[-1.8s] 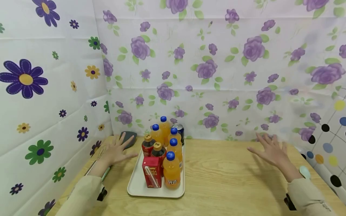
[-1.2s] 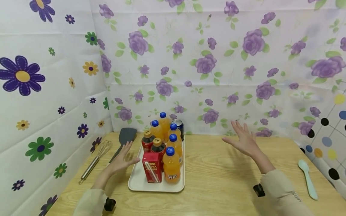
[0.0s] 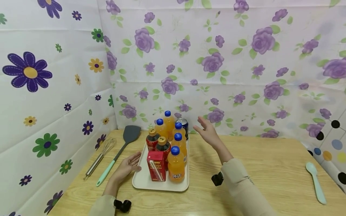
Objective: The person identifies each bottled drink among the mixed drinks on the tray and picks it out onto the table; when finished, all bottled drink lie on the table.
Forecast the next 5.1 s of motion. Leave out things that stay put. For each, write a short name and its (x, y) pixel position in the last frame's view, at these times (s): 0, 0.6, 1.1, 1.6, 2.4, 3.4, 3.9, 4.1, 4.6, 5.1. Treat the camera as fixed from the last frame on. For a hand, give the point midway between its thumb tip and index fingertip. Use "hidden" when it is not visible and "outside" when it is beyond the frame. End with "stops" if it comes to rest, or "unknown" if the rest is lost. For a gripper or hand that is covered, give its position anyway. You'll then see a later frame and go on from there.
orange soda bottle with blue cap: (179, 131) (179, 131) (179, 131) (179, 131) (181, 131) (230, 125) (258, 130) (261, 132) (259, 133) (257, 134)
right hand: (193, 121) (178, 124) (176, 126) (175, 125) (179, 123) (229, 109) (259, 113) (263, 116) (262, 118) (261, 119)

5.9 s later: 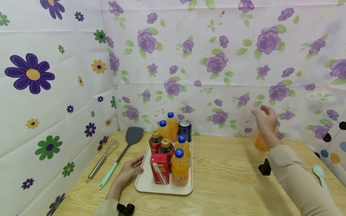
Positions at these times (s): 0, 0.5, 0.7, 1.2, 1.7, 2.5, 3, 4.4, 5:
orange soda bottle with blue cap: (184, 148) (184, 148) (184, 148) (184, 148) (184, 149) (184, 150) (184, 146) (242, 129) (245, 134)
right hand: (253, 107) (221, 102) (207, 102) (179, 123) (176, 140) (176, 140) (177, 136) (237, 113) (241, 118)

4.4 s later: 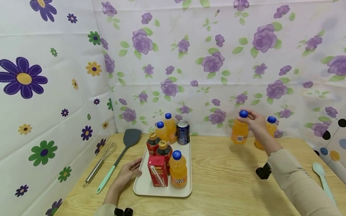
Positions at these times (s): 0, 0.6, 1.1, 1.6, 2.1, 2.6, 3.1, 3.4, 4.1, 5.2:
orange soda bottle with blue cap: (178, 170) (178, 170) (178, 170) (178, 170) (178, 170) (178, 170) (178, 170) (178, 170) (181, 169) (220, 134)
right hand: (235, 112) (239, 118) (242, 118) (243, 116) (237, 109) (210, 120) (182, 142) (172, 153) (173, 153) (215, 120)

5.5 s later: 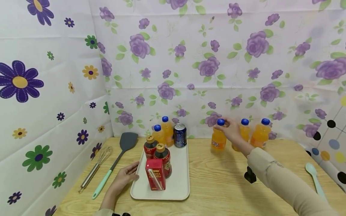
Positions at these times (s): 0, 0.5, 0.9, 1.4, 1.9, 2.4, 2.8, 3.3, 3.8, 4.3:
dark tea bottle with red label and gold cap: (164, 158) (164, 158) (164, 158) (164, 158) (164, 158) (164, 158) (164, 158) (165, 161) (166, 161) (172, 152)
right hand: (213, 122) (214, 121) (215, 122) (216, 119) (211, 113) (181, 131) (161, 143) (155, 148) (157, 148) (165, 136)

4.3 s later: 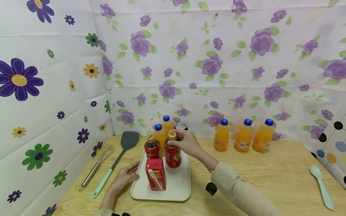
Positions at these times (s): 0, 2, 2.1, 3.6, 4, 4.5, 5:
dark tea bottle with red label and gold cap: (173, 152) (271, 151) hidden (274, 154) stops
right hand: (166, 136) (268, 133) unknown

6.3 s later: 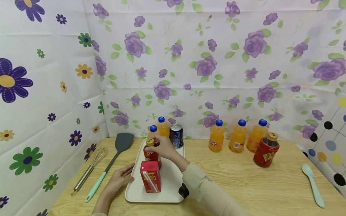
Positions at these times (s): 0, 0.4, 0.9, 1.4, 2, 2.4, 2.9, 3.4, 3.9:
dark tea bottle with red label and gold cap: (152, 154) (161, 156) (173, 144) (201, 140) (235, 147) (244, 151) stops
right hand: (146, 143) (151, 143) (167, 127) (198, 122) (230, 129) (239, 132) (243, 134) (242, 134) (236, 124)

